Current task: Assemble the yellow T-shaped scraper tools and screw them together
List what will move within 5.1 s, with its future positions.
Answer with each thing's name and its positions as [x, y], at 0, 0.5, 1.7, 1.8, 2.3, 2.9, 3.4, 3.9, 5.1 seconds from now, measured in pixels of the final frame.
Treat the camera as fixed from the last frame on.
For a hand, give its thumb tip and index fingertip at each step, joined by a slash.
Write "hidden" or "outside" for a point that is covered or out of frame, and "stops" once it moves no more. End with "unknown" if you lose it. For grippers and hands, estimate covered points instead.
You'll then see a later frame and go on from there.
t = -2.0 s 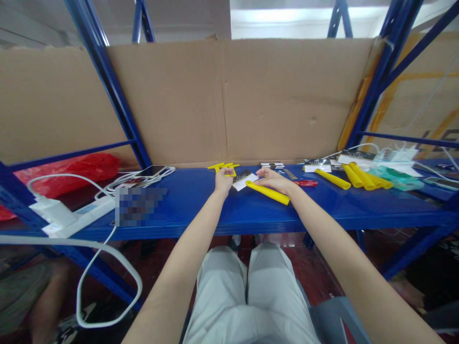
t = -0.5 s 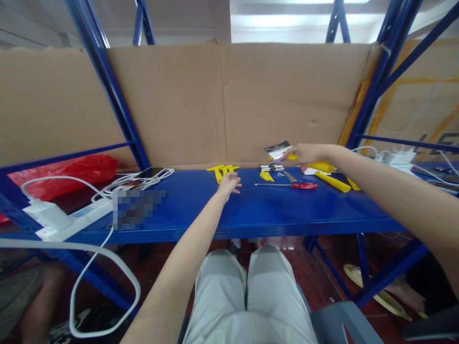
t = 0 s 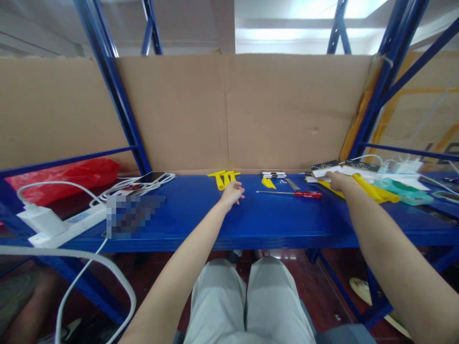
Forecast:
yellow T-shaped scraper handle: [219, 181] [219, 181] [212, 180] [212, 180] [210, 181] [208, 176] [239, 188] [239, 194] [238, 194]
left hand: [243, 189]/[243, 184] [242, 191]/[248, 188] [214, 189]/[213, 183] [215, 189]/[210, 181] [215, 187]/[210, 183] [210, 170]/[206, 165] [241, 190]/[242, 184] [242, 197]/[244, 192] [243, 196]/[244, 192]
right hand: [332, 183]/[323, 179] [324, 178]/[319, 176] [294, 180]/[289, 179] [294, 180]/[288, 179] [293, 180]/[287, 180] [291, 181]/[287, 180] [291, 184]/[285, 183] [290, 189]/[284, 187] [299, 187]/[298, 188]

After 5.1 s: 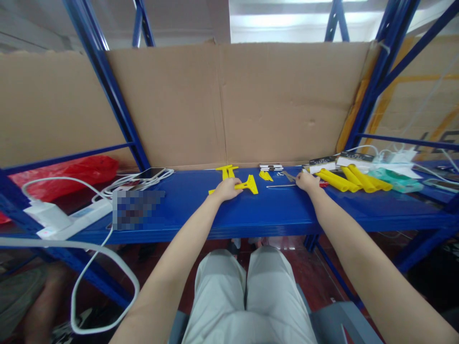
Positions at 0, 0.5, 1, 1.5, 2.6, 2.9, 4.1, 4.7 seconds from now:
metal scraper blade: [290, 177] [290, 176] [289, 176] [287, 176] [255, 180] stops
right hand: [296, 179]/[294, 180] [291, 180]/[294, 181] [296, 180]/[294, 180] [294, 172]/[291, 173] [261, 188]/[264, 191] [257, 188]/[261, 187] [252, 183]/[261, 187] [250, 183]/[260, 186]

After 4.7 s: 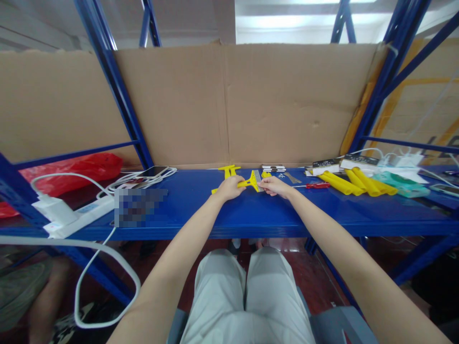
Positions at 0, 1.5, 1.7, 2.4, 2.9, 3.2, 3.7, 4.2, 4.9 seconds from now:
left hand: [244, 188]/[245, 182] [245, 188]/[256, 181] stops
right hand: [253, 183]/[262, 187] [253, 185]/[260, 188] [259, 180]/[262, 186] [272, 182]/[267, 180] [275, 184]/[271, 183] [276, 186]/[272, 185] [275, 184]/[273, 184] [276, 181]/[274, 176] [278, 170]/[278, 166]

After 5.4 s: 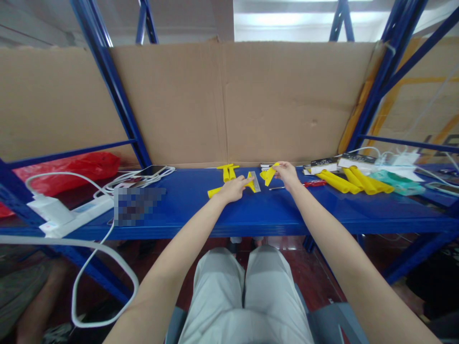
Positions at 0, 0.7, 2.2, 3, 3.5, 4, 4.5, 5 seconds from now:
small yellow clamp plate: [270, 175] [268, 182] [260, 177] [255, 183] [255, 181] [255, 177] [250, 178] [252, 183]
right hand: [271, 167]/[276, 164] [261, 173]/[264, 169] [258, 176]/[263, 174] [252, 181]/[258, 176] [254, 177]/[257, 178] [252, 171]/[257, 177] [252, 168]/[250, 182] [278, 164]/[273, 168]

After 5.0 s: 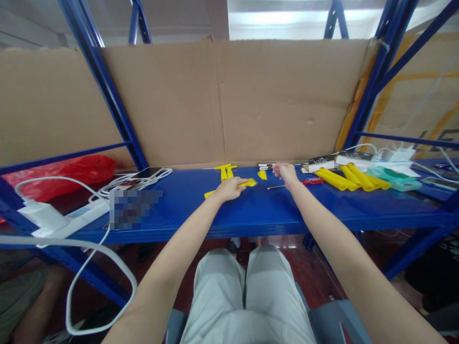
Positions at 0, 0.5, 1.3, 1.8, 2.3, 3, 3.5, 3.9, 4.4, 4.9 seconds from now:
small yellow clamp plate: [250, 183] [258, 187] [258, 187] [259, 187] [259, 188] [258, 189] [256, 184] [254, 183] [251, 182] [249, 178]
small silver screw: hidden hidden hidden [278, 175] [273, 174] [258, 182] hidden hidden hidden hidden
left hand: [244, 186]/[249, 180] [249, 191]/[257, 185] [249, 189]/[256, 184] [249, 190]/[256, 184] [249, 191]/[257, 185] [249, 191]/[257, 186] [247, 187]/[254, 180] [244, 186]/[251, 175] [242, 185]/[248, 175] [239, 182]/[247, 173]
right hand: [276, 163]/[271, 167] [277, 179]/[271, 174] [280, 175]/[273, 174] [281, 177]/[275, 178] [271, 175]/[270, 177] [256, 181]/[256, 181] [253, 175]/[254, 175] [247, 179]/[248, 182] [245, 178]/[249, 181] [280, 178]/[277, 175]

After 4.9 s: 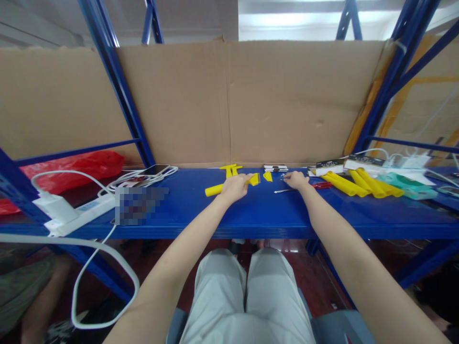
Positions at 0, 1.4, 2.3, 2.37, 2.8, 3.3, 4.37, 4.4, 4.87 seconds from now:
yellow T-shaped scraper handle: [232, 186] [244, 197] stops
small silver screw: [283, 179] [266, 170] [257, 179] [257, 179] hidden hidden hidden hidden hidden
red-handled screwdriver: [313, 186] [313, 186] [313, 186] [313, 186] [313, 186] [309, 186] [298, 177] stops
left hand: [244, 183]/[253, 174] [255, 183]/[255, 181] [256, 184]/[256, 182] [256, 184]/[256, 182] [255, 184]/[257, 182] [257, 185]/[258, 182] [252, 182]/[253, 179] stops
right hand: [286, 180]/[283, 178] [264, 172]/[266, 176] [256, 180]/[258, 178] [256, 180]/[257, 177] [278, 161]/[277, 157] [316, 182]/[314, 185] [299, 177]/[296, 175] stops

